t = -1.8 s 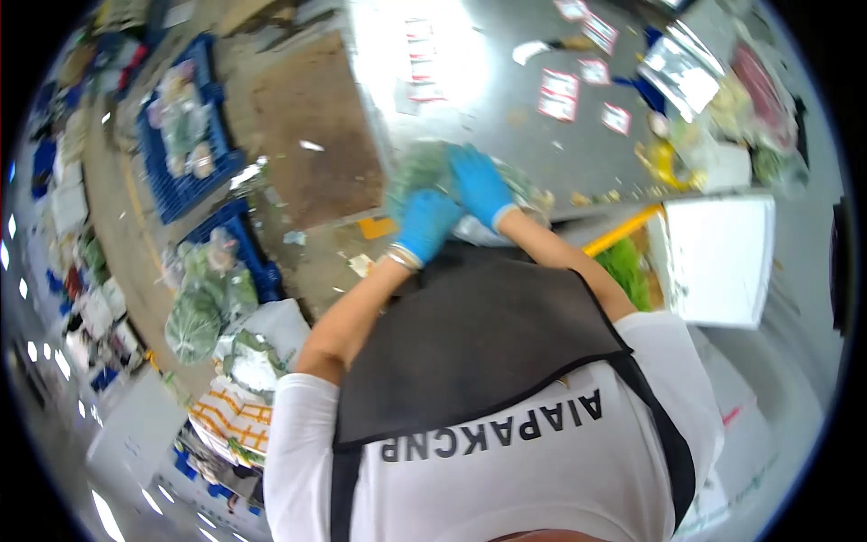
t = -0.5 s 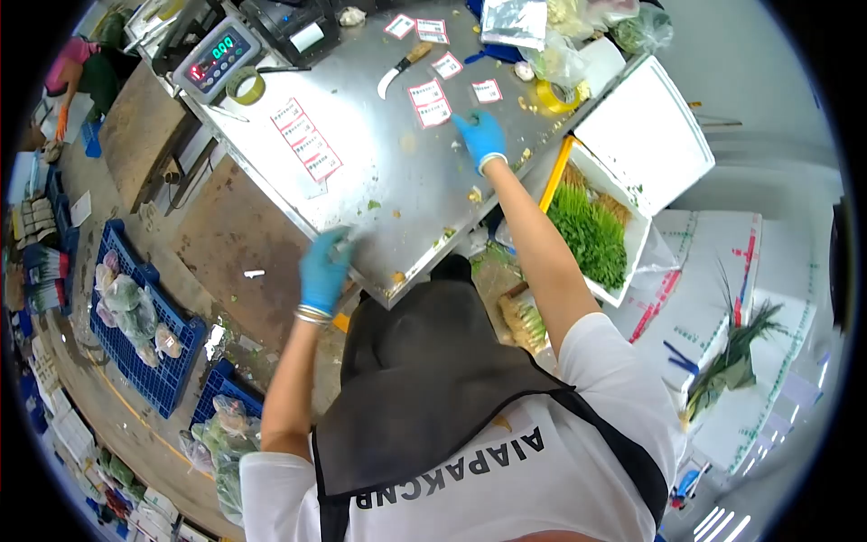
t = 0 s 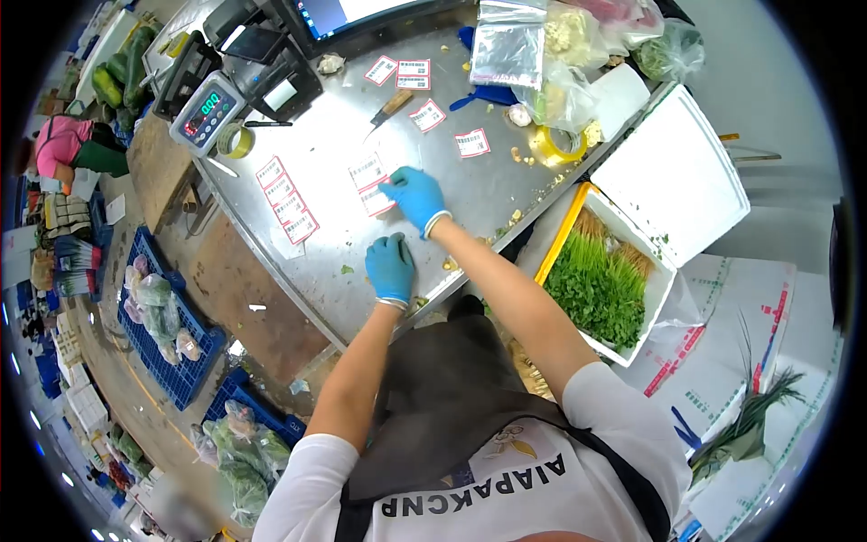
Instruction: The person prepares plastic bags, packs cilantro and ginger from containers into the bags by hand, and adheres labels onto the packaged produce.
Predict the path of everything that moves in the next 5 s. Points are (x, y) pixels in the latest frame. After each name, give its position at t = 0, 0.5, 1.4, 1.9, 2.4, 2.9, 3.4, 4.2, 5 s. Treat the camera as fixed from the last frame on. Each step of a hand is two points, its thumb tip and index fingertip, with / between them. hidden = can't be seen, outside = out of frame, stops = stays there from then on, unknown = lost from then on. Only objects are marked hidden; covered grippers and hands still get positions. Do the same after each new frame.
white foam box lid with green print: (673, 173) (680, 158) (683, 216) (610, 288) (612, 281) stops
white foam box of ginger: hidden hidden hidden (527, 504) (527, 504) (533, 508) (522, 502) (573, 473) (640, 289)
left hand: (401, 243)/(401, 236) (411, 235)/(410, 232) (406, 239)/(404, 234) (408, 243)/(399, 244) (442, 269)/(429, 258) (535, 373)/(534, 357) (560, 466)/(559, 459) (566, 455)/(578, 419) (586, 328)/(588, 297)
right hand: (380, 188)/(391, 184) (652, 149)/(651, 146) (684, 144)/(681, 135) (526, 327)/(552, 310) (491, 454)/(492, 450) (537, 506)/(528, 493) (508, 512)/(509, 502) (533, 519)/(529, 512) (659, 353)/(660, 349)

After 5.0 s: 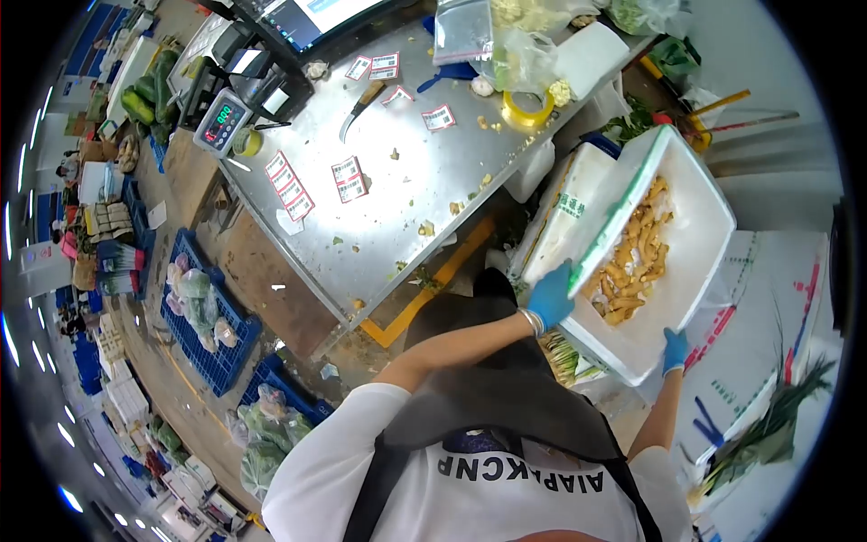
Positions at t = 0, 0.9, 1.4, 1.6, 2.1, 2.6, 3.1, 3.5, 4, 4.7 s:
white foam box of ginger: (642, 255) (619, 304) stops
large clear plastic bag: hidden hidden hidden hidden (440, 242) (430, 270) (436, 261) (465, 291) (482, 293) (488, 238)
left hand: (570, 292)/(569, 258) (346, 215)/(339, 217) (349, 218)/(345, 222) (352, 224)/(346, 223) (366, 268)/(362, 253) (429, 298)/(435, 286) (422, 299)/(426, 288) (405, 304)/(409, 299) (447, 308)/(445, 297) (427, 247)/(425, 249)
right hand: (671, 329)/(674, 326) (390, 72)/(387, 69) (427, 194)/(427, 177) (473, 219)/(476, 207) (448, 234)/(443, 237) (440, 265)/(442, 252) (434, 271)/(442, 270) (506, 330)/(509, 330) (525, 348)/(526, 354) (504, 219)/(513, 208)

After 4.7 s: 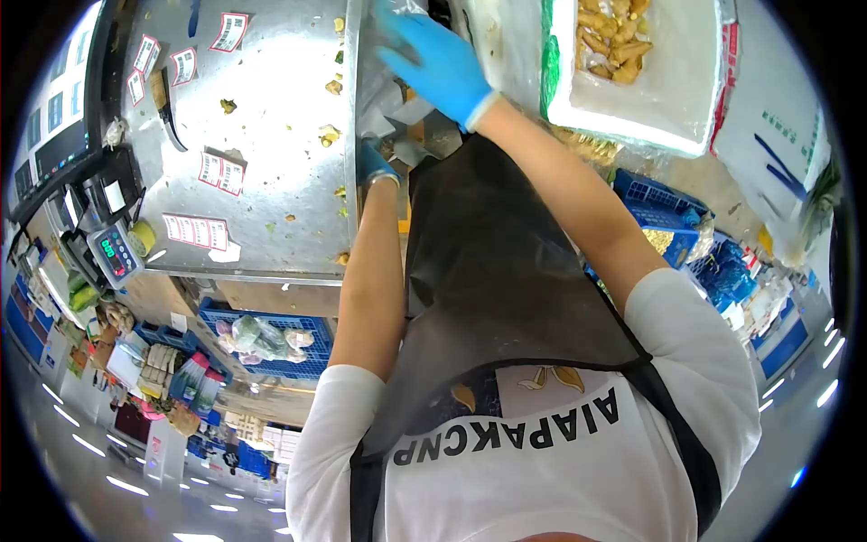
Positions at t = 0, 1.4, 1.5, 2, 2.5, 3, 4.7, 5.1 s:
small clear plastic bag: (404, 140) (430, 166) (458, 176) (428, 134) (477, 102) (459, 128) (509, 78) (443, 55)
large branched ginger root: hidden hidden hidden outside outside outside (575, 34) outside
left hand: (363, 135)/(364, 137) (404, 210)/(414, 211) (405, 208)/(431, 214) (470, 176)/(475, 173) (531, 67)/outside (431, 153)/(404, 85) outside outside
right hand: (387, 52)/(389, 27) (450, 226)/(453, 227) (473, 241)/(478, 237) (500, 156)/(497, 148) (655, 66)/(613, 83) outside unknown

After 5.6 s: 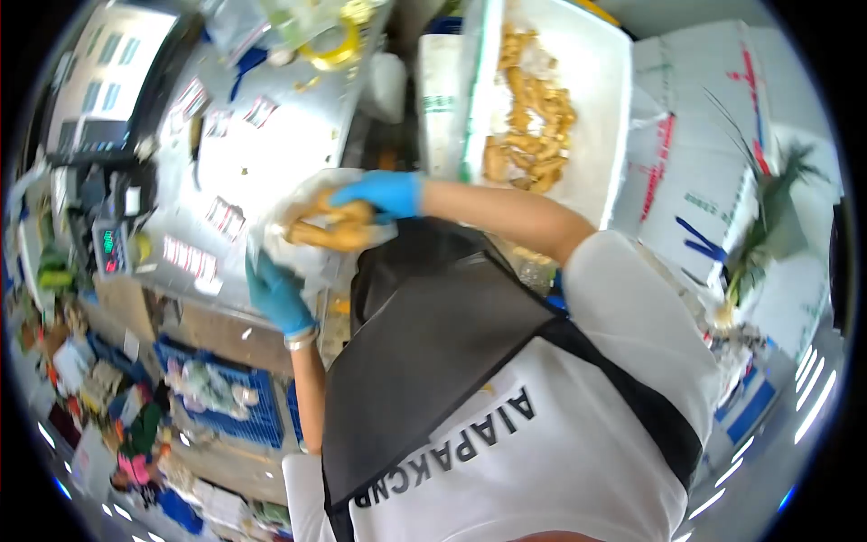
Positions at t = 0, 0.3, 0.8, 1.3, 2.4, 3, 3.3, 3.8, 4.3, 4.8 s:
small clear plastic bag: (312, 224) (294, 198) (290, 201) (287, 208) (280, 187) (280, 187) (270, 208) (245, 388) (262, 346) (266, 339)
large branched ginger root: (328, 224) (289, 192) (289, 192) (289, 192) hidden hidden hidden hidden hidden hidden
long knobby ginger root: hidden (534, 92) (534, 97) (538, 100) (275, 216) (275, 216) hidden hidden hidden hidden
chunky ginger root: hidden hidden (519, 43) (519, 43) (519, 43) (510, 62) (253, 251) hidden hidden hidden
left hand: (267, 250)/(263, 239) (283, 246)/(276, 234) (281, 241)/(271, 239) (277, 237)/(257, 235) (273, 263)/(267, 254) (233, 250)/(232, 229) (215, 285)/(222, 254) (220, 461)/(214, 445) (268, 394)/(269, 387) (275, 401)/(278, 396)
right hand: (330, 201)/(326, 208) (371, 168)/(357, 162) (543, 105)/(549, 94) (562, 140)/(540, 121) (455, 112)/(440, 103) (507, 96)/(505, 83) (277, 228)/(257, 223) (233, 382)/(227, 373) (250, 355)/(250, 351) (270, 345)/(264, 340)

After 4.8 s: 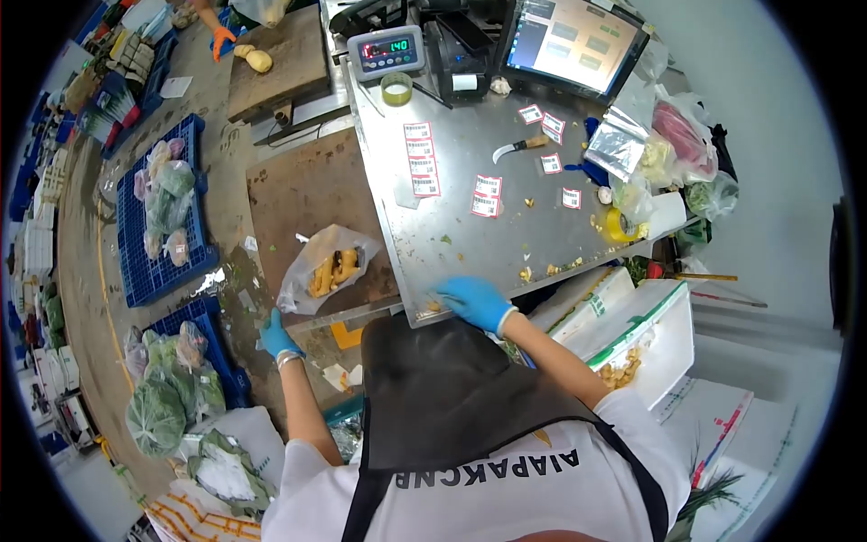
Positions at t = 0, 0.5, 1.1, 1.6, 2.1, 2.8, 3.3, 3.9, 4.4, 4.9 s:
small clear plastic bag: (329, 268) (326, 269) (322, 263) (305, 262) (297, 260) (315, 275) (326, 267) (326, 267) (319, 269) (323, 262)
long knobby ginger root: hidden hidden (324, 279) (338, 241) (350, 264) (331, 291) (329, 265) hidden hidden hidden
straight ginger piece: hidden hidden hidden hidden hidden (402, 274) (507, 284) hidden hidden hidden
left hand: (275, 312)/(276, 311) (290, 290)/(290, 301) (287, 293)/(287, 283) (283, 286)/(287, 279) (367, 295)/(352, 273) (337, 286)/(338, 286) (333, 296)/(329, 287) (298, 285)/(262, 292) (274, 268)/(283, 256) (279, 265)/(288, 252)
right hand: (445, 301)/(439, 290) (473, 303)/(463, 294) (307, 270)/(309, 270) (337, 255)/(323, 241) (346, 278)/(345, 259) (369, 274)/(360, 270) (490, 271)/(494, 263) (650, 347)/(662, 346) (654, 303)/(661, 295) (314, 265)/(312, 257)

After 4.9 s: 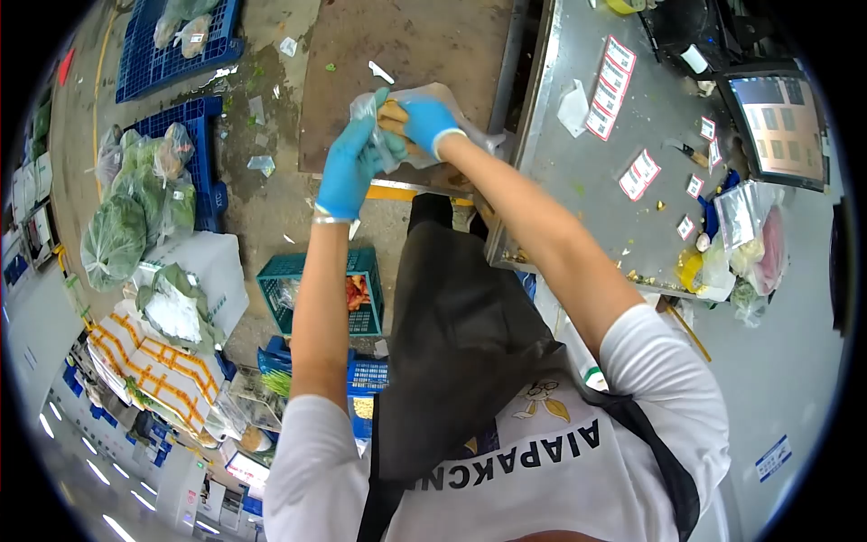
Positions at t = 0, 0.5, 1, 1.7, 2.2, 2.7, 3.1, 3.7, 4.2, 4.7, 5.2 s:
small clear plastic bag: (413, 126) (397, 120) (412, 146) stops
forked ginger root: (396, 117) (414, 134) (497, 290) (658, 381) (602, 425) hidden hidden hidden hidden hidden hidden
small ginger piece: hidden hidden hidden hidden hidden (604, 373) (615, 364) (630, 361) stops
small brownish ginger piece: hidden hidden hidden hidden hidden (589, 366) (589, 366) (603, 374) (638, 406) hidden hidden
left hand: (368, 119)/(385, 101) (355, 139)/(357, 119) (457, 232)/(472, 212) (569, 291)/(567, 284) (615, 331)/(608, 322) (624, 368)/(620, 360) (622, 372)/(618, 363) (615, 380)/(613, 371) (603, 360)/(604, 352) (602, 376)/(604, 365) (598, 373)/(602, 362)
right hand: (399, 123)/(399, 110) (417, 140)/(417, 140) (473, 286)/(451, 260) (651, 375)/(646, 358) (602, 418)/(599, 411) (622, 387)/(621, 380) (599, 372)/(606, 370) (611, 371)/(601, 368) (645, 405)/(638, 406) (673, 402)/(673, 401) (584, 370)/(580, 369)

